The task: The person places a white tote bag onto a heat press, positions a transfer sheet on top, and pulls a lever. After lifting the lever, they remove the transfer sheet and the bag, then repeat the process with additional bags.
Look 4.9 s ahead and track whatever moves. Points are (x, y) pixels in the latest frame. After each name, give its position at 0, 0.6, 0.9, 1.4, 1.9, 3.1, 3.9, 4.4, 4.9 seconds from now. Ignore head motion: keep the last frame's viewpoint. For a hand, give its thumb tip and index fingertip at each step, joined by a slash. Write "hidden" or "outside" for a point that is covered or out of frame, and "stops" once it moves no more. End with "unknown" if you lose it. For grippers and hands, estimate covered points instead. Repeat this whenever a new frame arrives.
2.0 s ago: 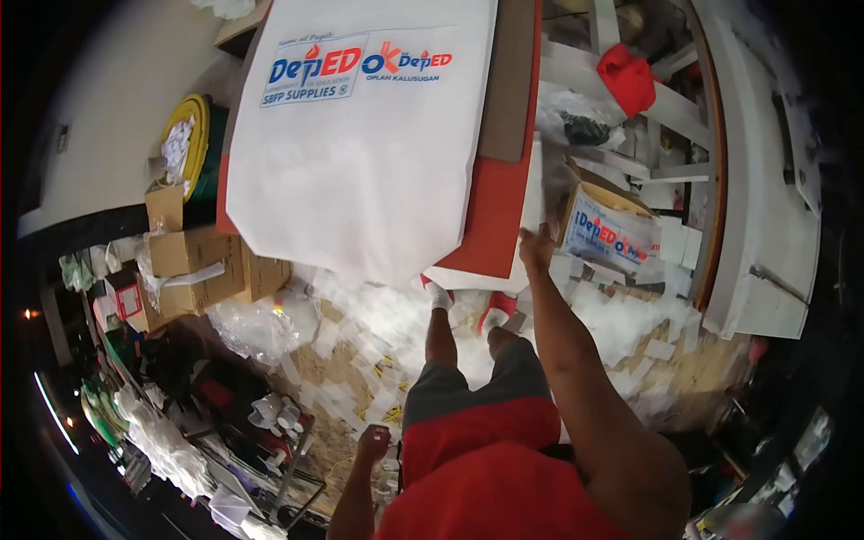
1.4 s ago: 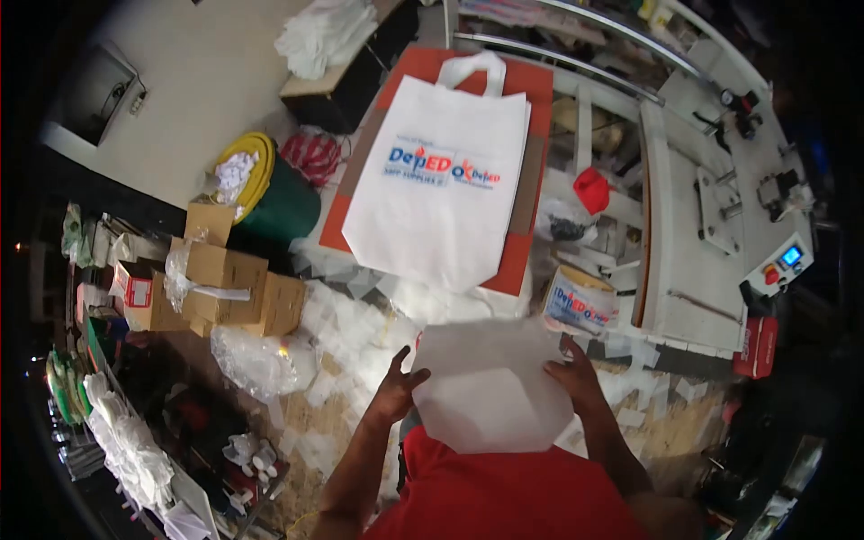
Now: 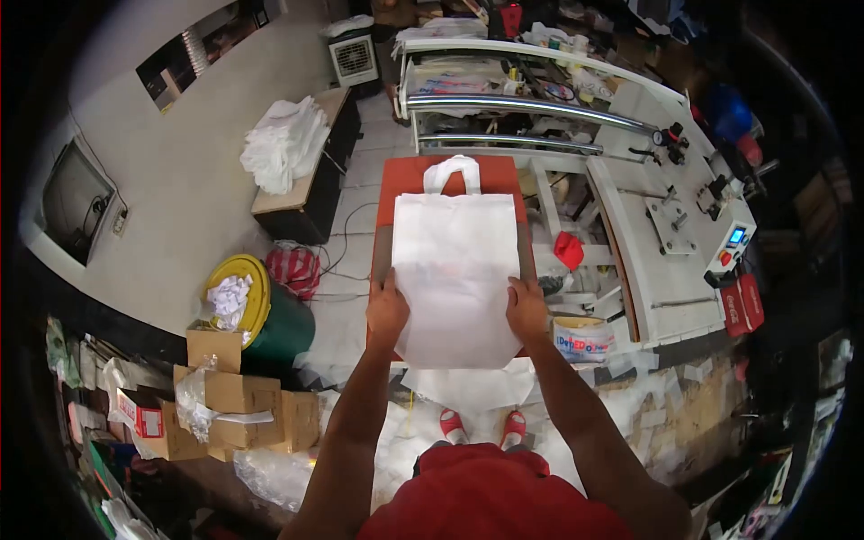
DepEd logo transfer sheet: (581, 342) (581, 342) (581, 342) (574, 349) (584, 338) (453, 259) stops
left hand: (394, 287)/(392, 268) (386, 298)/(382, 283) (343, 414)/(331, 408) (409, 491)/(406, 492) (396, 466)/(390, 465) (396, 290)/(393, 276) (420, 292)/(412, 270) stops
right hand: (511, 286)/(511, 276) (532, 281)/(535, 272) (591, 355)/(597, 350) (603, 345)/(606, 344) (609, 338)/(609, 332) (507, 250)/(515, 244) (485, 289)/(491, 273) stops

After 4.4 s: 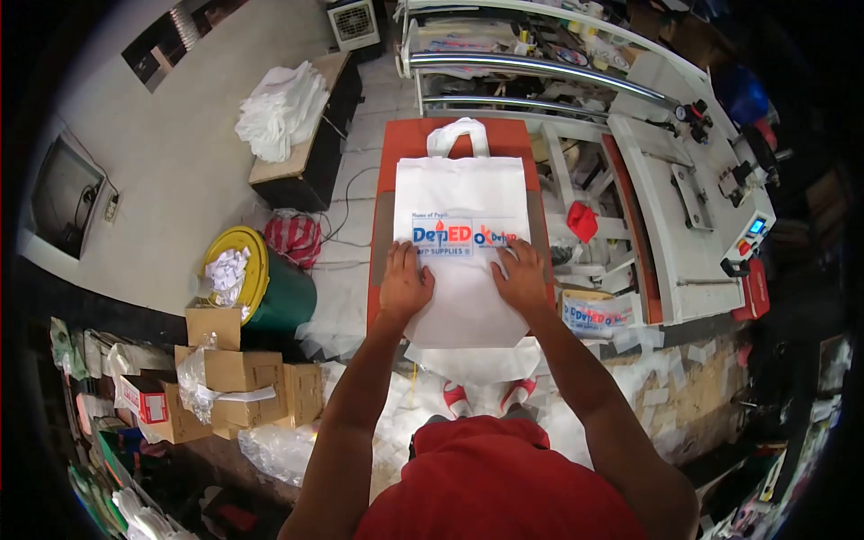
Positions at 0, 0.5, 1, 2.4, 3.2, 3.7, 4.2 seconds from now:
DepEd logo transfer sheet: (463, 235) (466, 240) (463, 290) stops
sliding heat press head with control panel: (694, 216) (694, 216) (702, 214) (700, 214) (694, 210) (634, 203) (520, 211)
left hand: (425, 265)/(414, 244) (424, 266)/(416, 246) (327, 365)/(313, 353) (428, 280)/(415, 251) (359, 322)/(347, 303) (389, 427)/(382, 423) (409, 427)/(406, 428)
right hand: (497, 263)/(502, 246) (497, 263)/(503, 247) (736, 266)/(751, 269) (717, 265)/(733, 255) (718, 264)/(726, 260) (652, 271)/(664, 272) (550, 281)/(552, 268)

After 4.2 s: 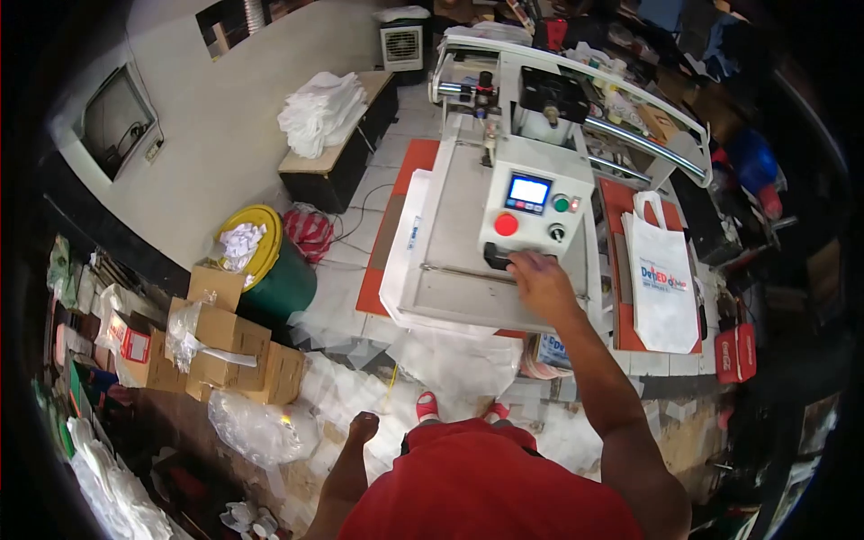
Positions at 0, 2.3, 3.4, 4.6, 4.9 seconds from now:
white tote bag: (456, 367) (456, 367) (460, 345) (796, 289) (678, 281)
left hand: (375, 413)/(373, 415) (508, 472)/(505, 473) outside (822, 329)/(831, 318) (676, 266)/(677, 252)
right hand: (514, 266)/(517, 256) (619, 382)/(622, 385) (497, 366)/(506, 358) (830, 325)/(832, 315) (725, 285)/(722, 279)

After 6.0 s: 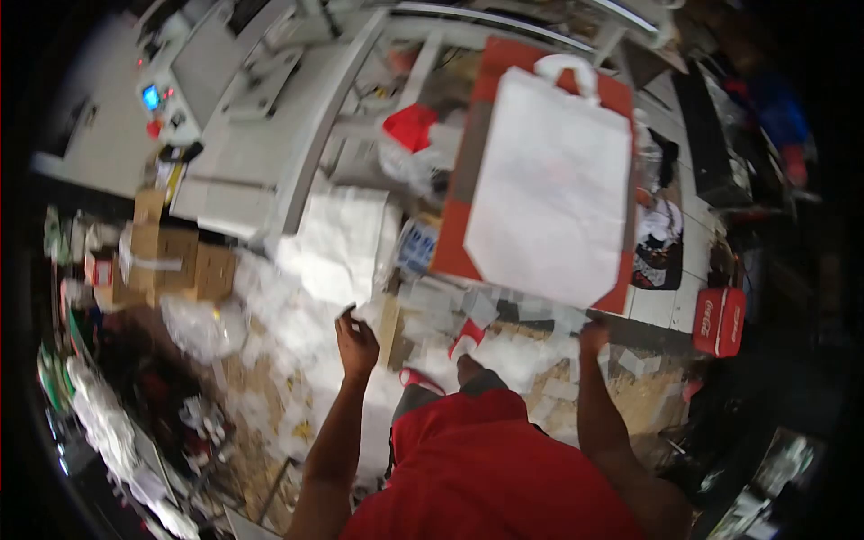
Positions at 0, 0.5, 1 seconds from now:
DepEd logo transfer sheet: (417, 247) (432, 254) (441, 253)
left hand: (362, 322)/(354, 306) (364, 484)/(363, 483) (357, 472)/(357, 473)
right hand: (589, 313)/(592, 312) (462, 258)/(484, 241) (494, 250)/(506, 246)

